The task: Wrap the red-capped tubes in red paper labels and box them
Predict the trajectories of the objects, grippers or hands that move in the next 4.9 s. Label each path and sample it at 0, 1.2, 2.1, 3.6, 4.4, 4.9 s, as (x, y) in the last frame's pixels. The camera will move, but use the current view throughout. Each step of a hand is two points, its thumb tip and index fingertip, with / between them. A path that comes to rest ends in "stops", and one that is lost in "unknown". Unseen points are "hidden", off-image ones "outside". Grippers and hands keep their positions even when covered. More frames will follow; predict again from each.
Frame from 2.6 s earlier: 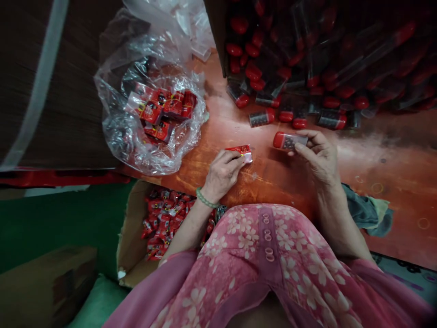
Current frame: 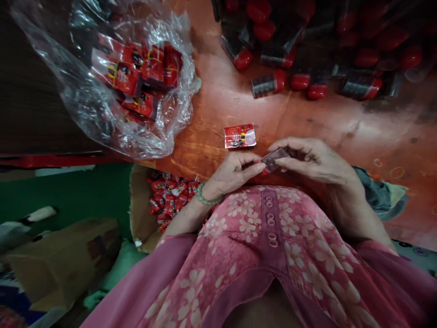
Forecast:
clear tube with red cap: (274, 160) (273, 157) (251, 137) (235, 134) (208, 175) hidden
red paper label: (258, 168) (250, 162) (220, 122) (216, 124) (202, 174) hidden
left hand: (268, 166)/(267, 173) (262, 168)/(263, 156) (236, 129)/(246, 135) (232, 133)/(244, 122) (213, 178)/(223, 175) unknown
right hand: (274, 162)/(268, 157) (278, 159)/(281, 150) (250, 146)/(255, 140) (236, 150)/(245, 144) (223, 196)/(231, 175) (247, 147)/(242, 140)

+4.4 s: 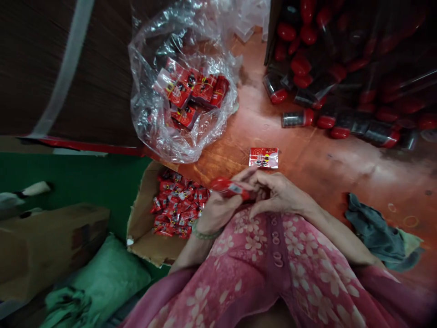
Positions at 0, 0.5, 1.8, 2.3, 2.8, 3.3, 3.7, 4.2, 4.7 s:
clear tube with red cap: (297, 118) (297, 118) hidden (319, 138) (312, 165) (299, 171) (294, 177) (288, 177) (289, 173)
red paper label: (264, 158) (264, 158) (264, 158) (272, 160) (278, 166) (276, 168) (278, 175) (274, 174) (264, 162)
right hand: (248, 213)/(255, 193) (270, 169)/(266, 161) (292, 118)/(283, 119) (320, 143)/(316, 137) (314, 171)/(317, 158) (305, 179)/(292, 172) (300, 183)/(285, 178) (291, 184)/(281, 177) (291, 178)/(291, 166)

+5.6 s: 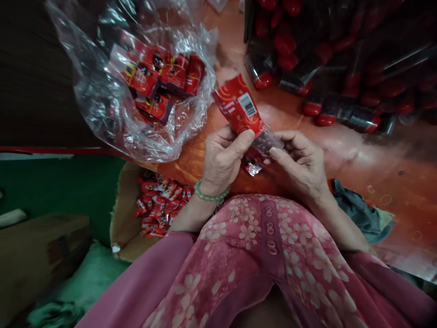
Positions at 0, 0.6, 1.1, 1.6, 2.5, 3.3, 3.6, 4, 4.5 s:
clear tube with red cap: (261, 138) (260, 143) (217, 165) hidden hidden hidden hidden hidden hidden
red paper label: (238, 107) (246, 134) (214, 163) hidden hidden hidden hidden hidden hidden
clear tube with red cap: hidden hidden hidden hidden hidden (359, 68) (306, 144) (297, 156) (288, 167)
red paper label: (253, 166) (253, 166) (253, 166) (250, 155) (256, 150) (253, 157) (257, 162) (262, 170) (263, 173)
left hand: (254, 127)/(255, 131) (262, 140)/(268, 147) (224, 171)/(237, 170) (161, 196)/(162, 184) (250, 153)/(254, 154) (243, 162)/(251, 159) (259, 165)/(253, 166) (272, 179)/(260, 174) (269, 177)/(261, 177)
right hand: (269, 151)/(268, 142) (258, 158)/(266, 134) (247, 185)/(246, 159) (256, 175)/(248, 165) (304, 110)/(295, 106) (322, 95)/(315, 93) (302, 149)/(300, 137) (291, 163)/(301, 143) (280, 176)/(283, 167)

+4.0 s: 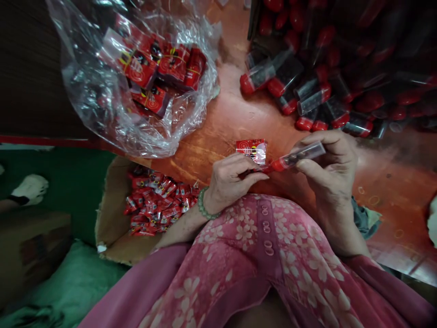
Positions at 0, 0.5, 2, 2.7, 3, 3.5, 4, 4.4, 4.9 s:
clear tube with red cap: (298, 156) (288, 166) (281, 170) (276, 170) (277, 171) (269, 151) (259, 148) (255, 146) (248, 140)
red paper label: (261, 169) (262, 172) (256, 175) (257, 176) (258, 177) (239, 143) (235, 135) (234, 133) (231, 127)
left hand: (271, 178)/(259, 173) (268, 177)/(259, 176) (274, 180)/(270, 185) (273, 185)/(268, 185) (273, 186)/(271, 175) (256, 153)/(256, 153) (249, 142)/(253, 138) (252, 141)/(262, 138) (249, 136)/(255, 137)
right hand: (292, 163)/(302, 143) (280, 175)/(283, 166) (276, 174)/(276, 172) (272, 175)/(277, 165) (280, 173)/(284, 164) (269, 157)/(274, 153) (259, 152)/(255, 154) (254, 154)/(250, 157) (252, 150)/(246, 152)

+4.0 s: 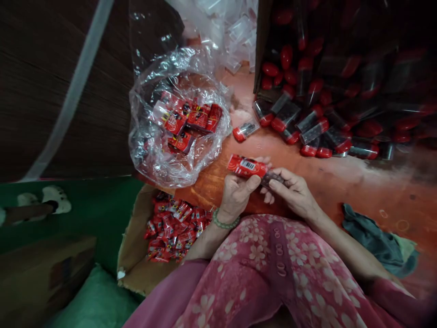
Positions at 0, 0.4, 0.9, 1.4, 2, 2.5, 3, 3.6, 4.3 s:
clear tube with red cap: (268, 178) (265, 176) (259, 171) (255, 173) (200, 197) hidden hidden hidden hidden
red paper label: (247, 168) (247, 166) (244, 161) (245, 166) (202, 196) hidden hidden hidden hidden
clear tube with red cap: (246, 130) (246, 130) (246, 130) (246, 130) (246, 130) (245, 130) (309, 164) (273, 199) (275, 187)
left hand: (260, 174)/(263, 168) (262, 174)/(271, 168) (259, 170)/(265, 167) (252, 167)/(265, 166) (208, 199)/(216, 193) (176, 228)/(163, 208) (273, 224)/(263, 217) (261, 188)/(269, 180) (266, 188)/(268, 181)
right hand: (269, 182)/(265, 182) (264, 184)/(262, 185) (263, 181)/(257, 180) (261, 183)/(263, 179) (248, 176)/(253, 173) (242, 132)/(242, 135) (288, 170)/(296, 170) (274, 191)/(267, 194) (273, 188)/(264, 183)

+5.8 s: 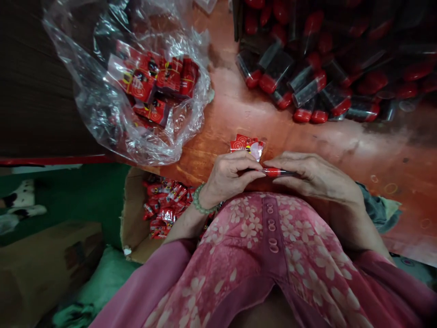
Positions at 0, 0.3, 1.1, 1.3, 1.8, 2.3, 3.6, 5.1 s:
clear tube with red cap: (279, 172) (279, 172) (291, 156) (285, 164) (278, 172) (272, 166) (280, 168) hidden
red paper label: (259, 170) (260, 170) (267, 170) (263, 169) (257, 171) (257, 167) (251, 147) hidden
left hand: (267, 175)/(264, 173) (269, 175)/(266, 173) (268, 171)/(266, 171) (267, 172)/(266, 170) (269, 176)/(269, 175) (273, 169)/(267, 172) (272, 162)/(271, 155) unknown
right hand: (274, 180)/(259, 170) (275, 179)/(262, 175) (280, 170)/(276, 160) (279, 180)/(271, 169) (273, 183)/(266, 181) (266, 185)/(257, 164) (277, 173)/(275, 165) (358, 209)/(362, 198)

